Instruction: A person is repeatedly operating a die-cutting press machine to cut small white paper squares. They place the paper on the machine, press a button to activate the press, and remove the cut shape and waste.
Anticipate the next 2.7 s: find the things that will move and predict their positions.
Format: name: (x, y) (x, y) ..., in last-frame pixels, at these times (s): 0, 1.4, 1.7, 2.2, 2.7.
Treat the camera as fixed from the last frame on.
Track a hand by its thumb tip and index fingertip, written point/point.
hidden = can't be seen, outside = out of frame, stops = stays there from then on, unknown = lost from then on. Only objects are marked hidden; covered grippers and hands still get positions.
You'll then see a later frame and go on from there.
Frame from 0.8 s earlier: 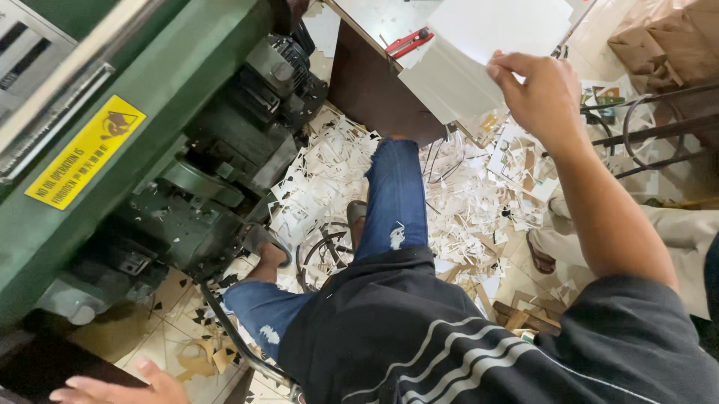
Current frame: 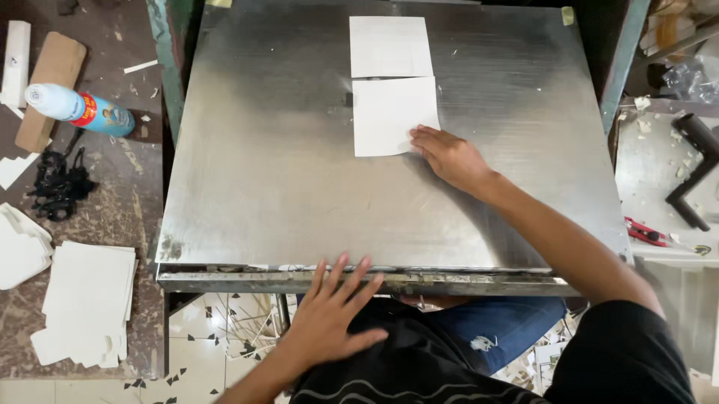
white paper square: (394, 116) hidden (419, 4) stops
right hand: (423, 148)/(417, 140) (590, 338)/(591, 323) (546, 321)/(544, 308) (527, 231)/(532, 216) (508, 213)/(509, 202)

